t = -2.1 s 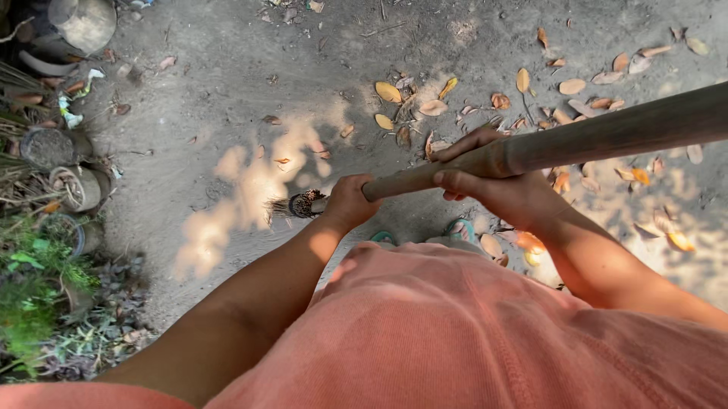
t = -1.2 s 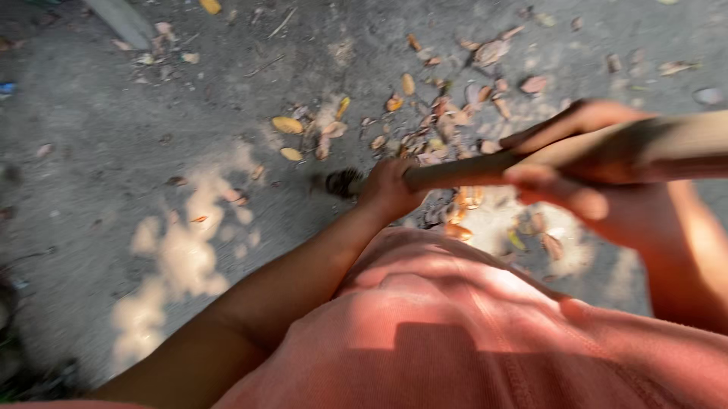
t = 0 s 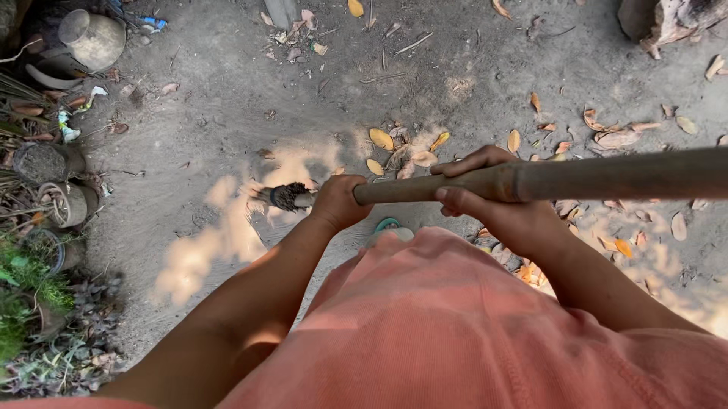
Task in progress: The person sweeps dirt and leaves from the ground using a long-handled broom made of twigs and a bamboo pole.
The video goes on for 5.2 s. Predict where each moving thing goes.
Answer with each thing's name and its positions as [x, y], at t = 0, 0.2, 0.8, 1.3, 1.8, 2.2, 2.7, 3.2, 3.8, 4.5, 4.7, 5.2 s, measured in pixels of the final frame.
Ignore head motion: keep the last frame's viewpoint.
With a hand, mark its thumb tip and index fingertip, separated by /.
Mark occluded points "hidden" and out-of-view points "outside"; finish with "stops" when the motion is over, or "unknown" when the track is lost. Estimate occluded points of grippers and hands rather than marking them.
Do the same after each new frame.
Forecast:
twig broom with bamboo handle: [478, 184] [533, 153] [526, 96] [473, 133] [541, 92] [529, 85] [455, 49] outside outside outside outside outside
left hand: [373, 198]/[369, 196] [453, 177]/[449, 176] [454, 123]/[447, 123] [393, 164]/[387, 161] [481, 131]/[467, 140] [481, 133]/[470, 134] [408, 100]/[402, 97] [479, 30]/[474, 30] [323, 15]/[320, 15] [326, 38]/[328, 40] outside [356, 52]/[351, 51]
right hand: [446, 192]/[450, 175] [533, 142]/[539, 127] [572, 76]/[573, 61] [439, 122]/[446, 108] [621, 42]/[622, 17] [521, 48]/[532, 35] [480, 6]/outside outside outside outside outside outside

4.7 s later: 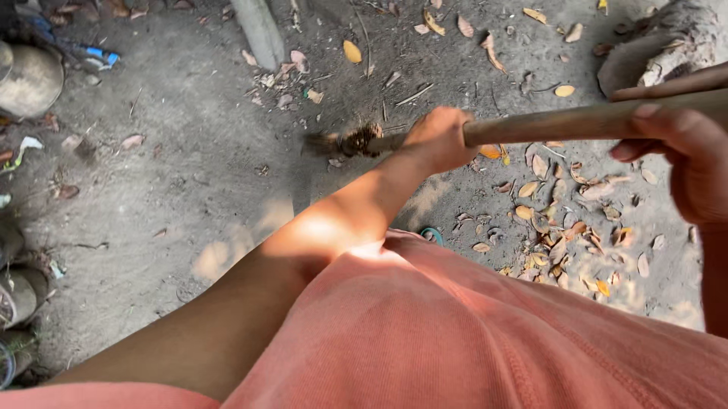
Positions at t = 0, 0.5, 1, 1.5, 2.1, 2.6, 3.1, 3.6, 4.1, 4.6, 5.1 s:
twig broom with bamboo handle: [523, 128] [520, 170] outside outside [687, 47] outside outside outside outside outside outside
left hand: [472, 148]/[472, 141] [413, 188]/[406, 185] [676, 94]/[662, 96] [693, 128]/[683, 122] [556, 84]/[551, 77] [522, 44]/[517, 43] [481, 21]/[480, 13] [445, 24]/[442, 19] outside outside [426, 16]/[424, 9]
right hand: [644, 109]/[629, 108] [509, 165]/[511, 151] outside outside outside outside outside outside outside outside outside

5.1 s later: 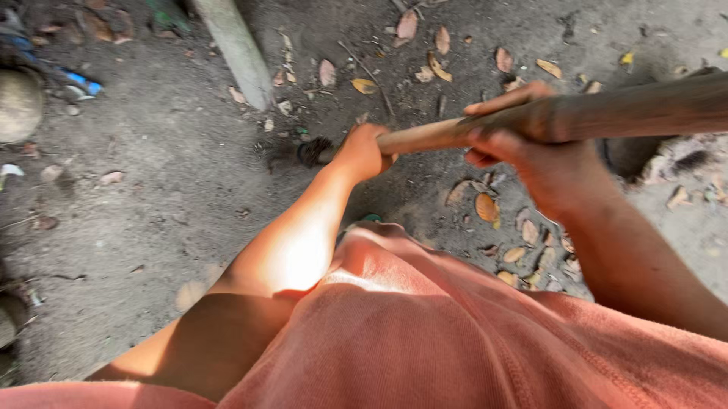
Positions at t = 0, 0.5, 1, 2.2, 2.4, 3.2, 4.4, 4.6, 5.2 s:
twig broom with bamboo handle: [483, 128] [569, 132] outside outside outside outside outside outside outside
left hand: [392, 156]/[392, 146] [456, 146]/[455, 140] [609, 94]/[609, 85] outside outside [412, 11]/[409, 11] outside outside outside
right hand: [482, 133]/[480, 119] [634, 135]/[645, 108] outside outside outside outside outside outside outside

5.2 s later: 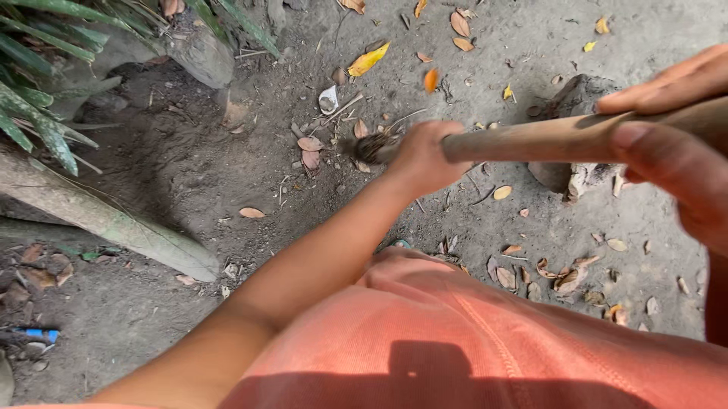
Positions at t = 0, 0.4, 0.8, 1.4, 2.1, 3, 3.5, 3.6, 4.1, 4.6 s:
twig broom with bamboo handle: [529, 141] [463, 169] [583, 83] [620, 90] [570, 8] outside [596, 47] [613, 47] [637, 183] [411, 356]
left hand: [470, 153]/[464, 148] [360, 205]/[356, 198] [507, 110]/[501, 107] [542, 104]/[535, 102] [488, 54]/[481, 55] outside [505, 89]/[497, 86] [521, 87]/[513, 83] [591, 154]/[602, 148] [410, 311]/[421, 313]
right hand: [632, 129]/[638, 106] [445, 171]/[446, 158] [688, 54]/[676, 54] [704, 66]/[699, 63] outside outside outside outside [711, 245]/[702, 248] outside

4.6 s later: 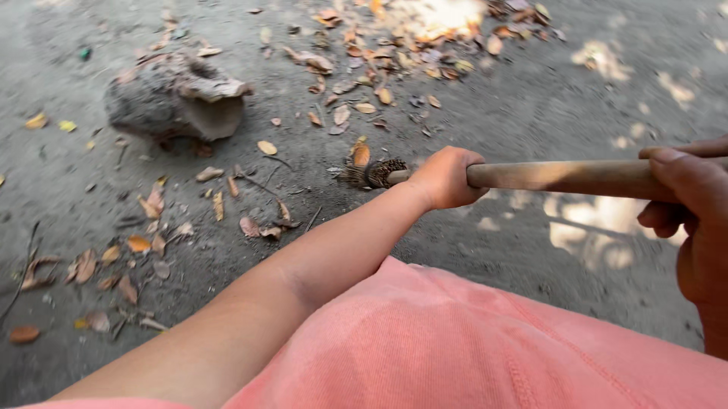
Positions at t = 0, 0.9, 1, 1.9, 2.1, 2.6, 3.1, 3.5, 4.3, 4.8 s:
twig broom with bamboo handle: [540, 176] [370, 214] [383, 228] [518, 170] [530, 193] [468, 70] [506, 36] [459, 15] outside outside
left hand: [483, 188]/[476, 179] [326, 216]/[328, 197] [354, 229]/[353, 216] [469, 163]/[470, 151] [461, 181]/[465, 173] [400, 80]/[400, 75] [463, 71]/[471, 62] [406, 32]/[408, 28] [508, 34]/[512, 27] outside

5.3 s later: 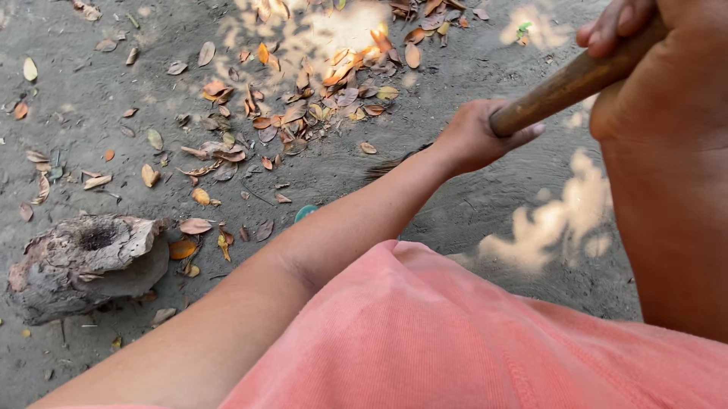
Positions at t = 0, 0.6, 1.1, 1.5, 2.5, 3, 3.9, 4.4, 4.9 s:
twig broom with bamboo handle: [546, 98] outside outside outside outside outside outside outside outside
left hand: [536, 135]/[521, 133] [333, 29]/[328, 24] outside [243, 24]/[241, 26] outside outside outside outside outside
right hand: outside/[644, 36] outside outside outside outside outside outside outside outside

